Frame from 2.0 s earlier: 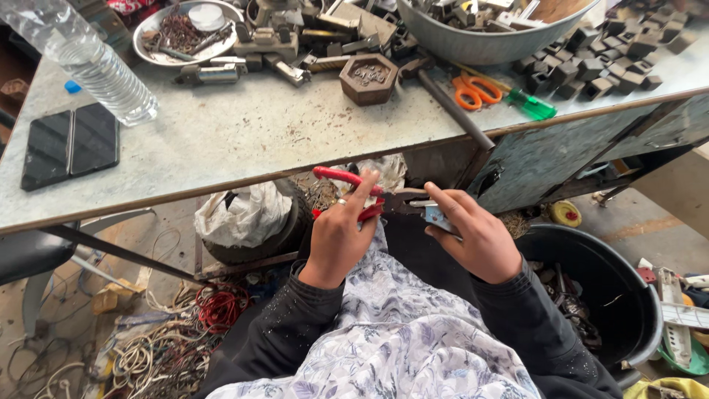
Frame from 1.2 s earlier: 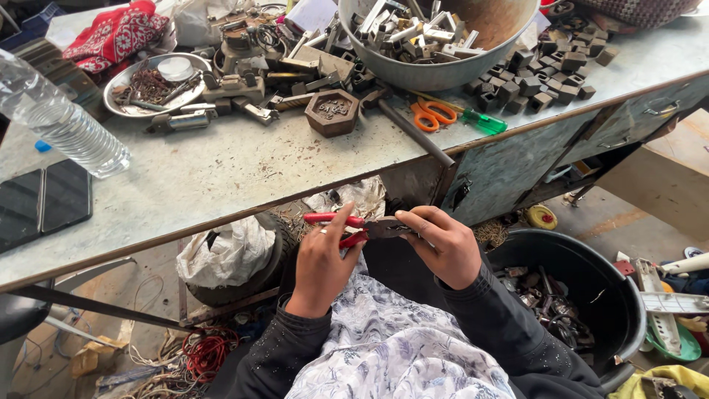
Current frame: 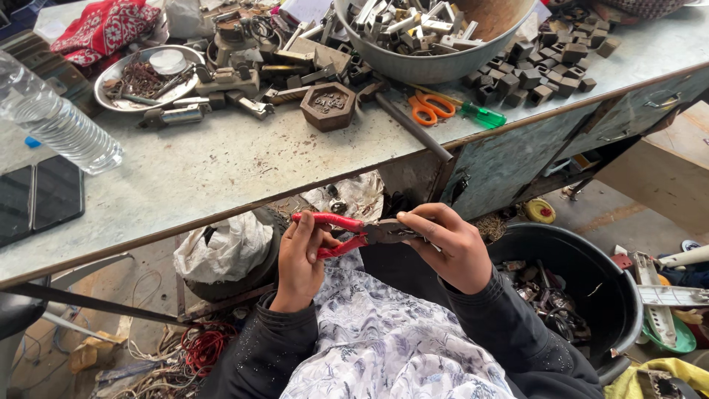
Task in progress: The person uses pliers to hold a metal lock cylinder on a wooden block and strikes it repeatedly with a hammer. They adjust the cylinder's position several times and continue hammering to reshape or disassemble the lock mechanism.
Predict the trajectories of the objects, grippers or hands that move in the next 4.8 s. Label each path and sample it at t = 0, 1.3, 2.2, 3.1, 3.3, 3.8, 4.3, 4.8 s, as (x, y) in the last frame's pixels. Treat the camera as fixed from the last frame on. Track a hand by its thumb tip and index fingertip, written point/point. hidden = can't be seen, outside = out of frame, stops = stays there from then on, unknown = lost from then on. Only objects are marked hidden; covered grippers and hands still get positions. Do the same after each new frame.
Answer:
red-handled pliers: (357, 232) (371, 230) (406, 275) (402, 273) (408, 276) (415, 281) (418, 280) (411, 280)
metal lock cylinder with dark cap: (412, 235) (418, 224) (452, 229) (456, 210) (462, 219) (476, 227) (478, 233) (468, 236)
left hand: (302, 218)/(320, 225) (304, 220)/(338, 216) (413, 283)/(414, 300) (409, 278)/(419, 285) (417, 287)/(430, 290) (423, 299)/(434, 291) (426, 299)/(437, 294) (421, 290)/(430, 292)
right hand: (407, 241)/(401, 214) (416, 232)/(407, 205) (462, 249)/(444, 199) (469, 204)/(472, 180) (472, 218)/(479, 198) (486, 228)/(494, 208) (496, 239)/(504, 224) (486, 241)/(493, 228)

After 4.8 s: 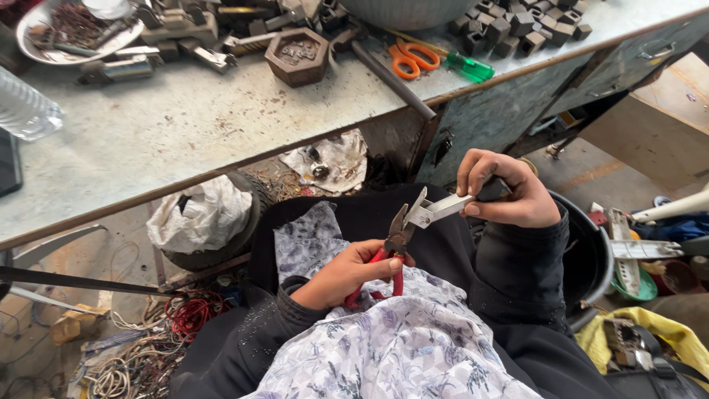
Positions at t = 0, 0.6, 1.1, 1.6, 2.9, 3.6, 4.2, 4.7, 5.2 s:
red-handled pliers: (390, 252) (367, 248) (254, 146) (231, 91) (244, 98) (239, 96) (248, 95) (242, 105) (241, 100)
metal lock cylinder with dark cap: (450, 205) (422, 192) (263, 50) (277, 52) (281, 61) (286, 61) (286, 58) (285, 75) (287, 55)
metal claw hammer: (387, 74) (387, 74) (387, 74) (387, 74) (314, 67) (281, 99) (318, 62) (314, 75) (295, 82)
left hand: (401, 262)/(410, 263) (384, 261)/(381, 259) (292, 153)/(276, 145) (221, 91)/(223, 90) (231, 98)/(235, 100) (232, 100)/(234, 102) (231, 98)/(232, 101) (227, 101)/(230, 104) (224, 99)/(229, 102)
right hand: (469, 210)/(477, 196) (437, 199)/(443, 134) (420, 173)/(435, 113) (414, 147)/(420, 111) (353, 102)/(326, 67) (335, 126)/(293, 100) (356, 100)/(317, 63) (345, 109)/(321, 72) (337, 121)/(308, 85)

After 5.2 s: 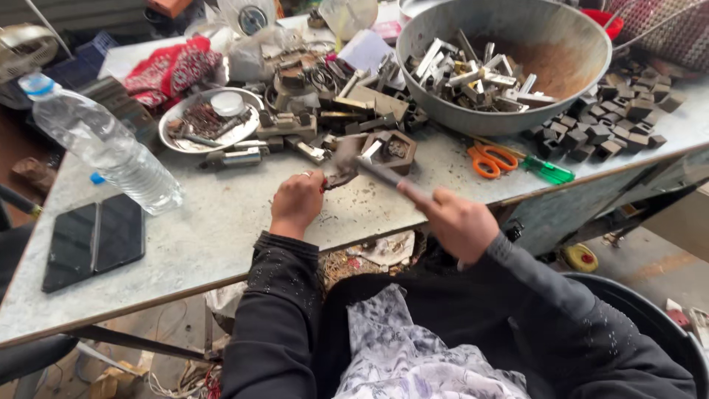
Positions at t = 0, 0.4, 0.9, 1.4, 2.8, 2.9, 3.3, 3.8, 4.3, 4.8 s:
red-handled pliers: (328, 183) (329, 184) (326, 182) (326, 185) (328, 180) (326, 179) (322, 175) (325, 195) (414, 287) (447, 312)
metal lock cylinder with dark cap: (374, 147) (372, 160) (377, 143) hidden (421, 169) (422, 167) (466, 195) (584, 244) (571, 269) (551, 269)
metal claw hammer: (397, 181) (406, 163) (402, 173) (416, 183) (483, 177) stops
left hand: (314, 182)/(317, 184) (312, 183)/(315, 182) (314, 181)/(314, 183) (313, 185)/(314, 185) (324, 185)/(318, 180) (322, 183)/(317, 178) (323, 181)/(314, 174) (333, 197)/(324, 188) (432, 291)/(432, 276) (459, 324)/(468, 291)
right hand: (430, 216)/(412, 186) (438, 196)/(420, 166) (446, 204)/(423, 182) (442, 204)/(429, 186) (411, 201)/(426, 159) (415, 187)/(422, 151) (487, 211)/(468, 186) (576, 273)/(574, 226) (576, 303)/(554, 247) (548, 304)/(538, 249)

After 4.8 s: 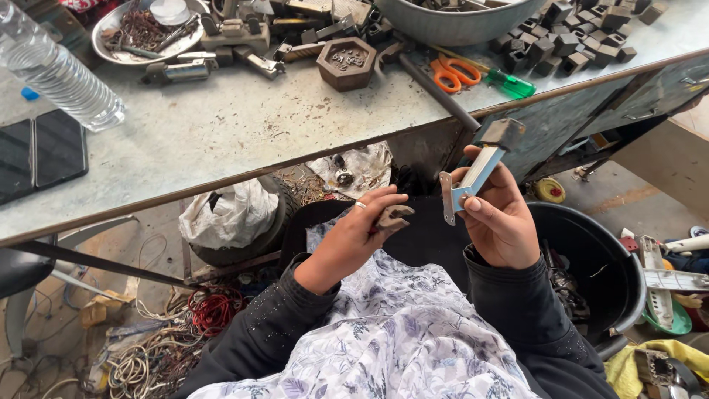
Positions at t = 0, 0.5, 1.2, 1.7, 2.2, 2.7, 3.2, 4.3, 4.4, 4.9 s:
red-handled pliers: (383, 218) (378, 212) (374, 210) (379, 213) (361, 199) (363, 195) (351, 191) (344, 196) stops
metal lock cylinder with dark cap: (480, 168) (480, 184) (431, 231) (387, 235) (373, 204) (392, 215) (392, 220) (405, 226) (407, 231) (412, 216)
left hand: (395, 230)/(404, 197) (382, 228)/(399, 183) (377, 224)/(384, 184) (382, 230)/(382, 205) (371, 216)/(363, 196) (360, 203)/(359, 185) (350, 200)/(349, 178) (330, 191)/(341, 179) (331, 194)/(344, 185) (338, 203)/(346, 186)
right hand: (472, 200)/(471, 150) (448, 212)/(464, 173) (434, 228)/(418, 214) (404, 228)/(386, 220) (390, 232)/(375, 218) (402, 220)/(378, 229) (409, 212)/(383, 238) (405, 241)/(384, 230) (411, 244)/(389, 232) (413, 222)/(417, 195)

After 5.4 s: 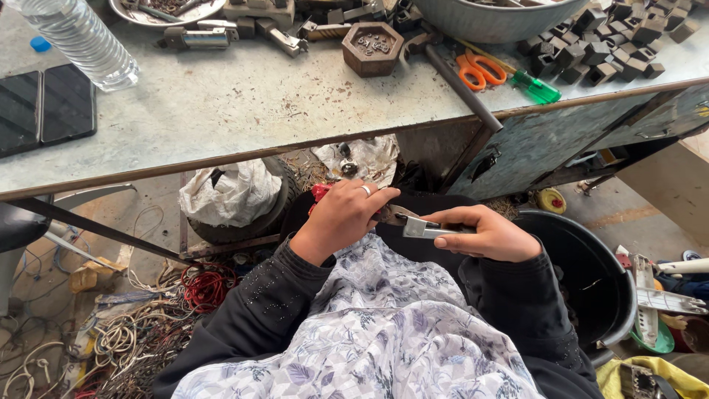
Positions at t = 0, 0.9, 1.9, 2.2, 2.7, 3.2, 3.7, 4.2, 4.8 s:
red-handled pliers: (381, 212) (305, 60) (317, 70) (318, 68) (318, 68) (318, 66) (316, 61) (294, 60) (403, 173)
metal lock cylinder with dark cap: (436, 232) (355, 48) (364, 55) (361, 53) (361, 48) (361, 48) (358, 42) (327, 17) (378, 104)
metal claw hammer: (456, 82) (456, 82) (445, 76) outside outside (430, 24) (408, 44) (428, 75) (454, 92)
left hand: (375, 222)/(392, 191) (292, 63)/(298, 58) (302, 70)/(306, 73) (303, 69)/(306, 72) (303, 68)/(306, 71) (300, 62)/(302, 66) (304, 67)/(307, 67) (294, 67)/(290, 48) (423, 157)/(443, 161)
right hand: (436, 245)/(419, 225) (447, 193)/(449, 164) (461, 102)/(465, 76) (500, 61)/(529, 13) (444, 39)/outside (442, 73)/(438, 63) (419, 96)/(419, 54) (436, 117)/(435, 88) (403, 202)/(389, 178)

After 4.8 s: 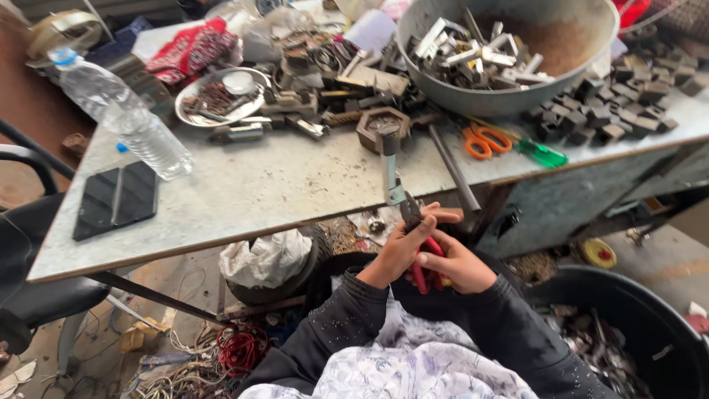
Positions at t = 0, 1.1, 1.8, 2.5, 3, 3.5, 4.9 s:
red-handled pliers: (419, 231) (415, 266) (391, 291) (403, 304) (434, 267) (446, 269) (470, 291)
metal lock cylinder with dark cap: (391, 172) (354, 220) (334, 248) (338, 268) (387, 209) (444, 197) (549, 221)
left hand: (433, 216)/(454, 219) (308, 209)/(322, 184) (286, 218)/(309, 208) (286, 228)/(294, 223) (378, 248)/(392, 226) (448, 320)/(419, 246) (448, 330)/(455, 321)
right hand: (420, 257)/(409, 234) (412, 296)/(412, 291) (390, 309)/(392, 291) (417, 344)/(409, 329) (430, 296)/(428, 290) (425, 280)/(425, 275) (535, 248)/(528, 219)

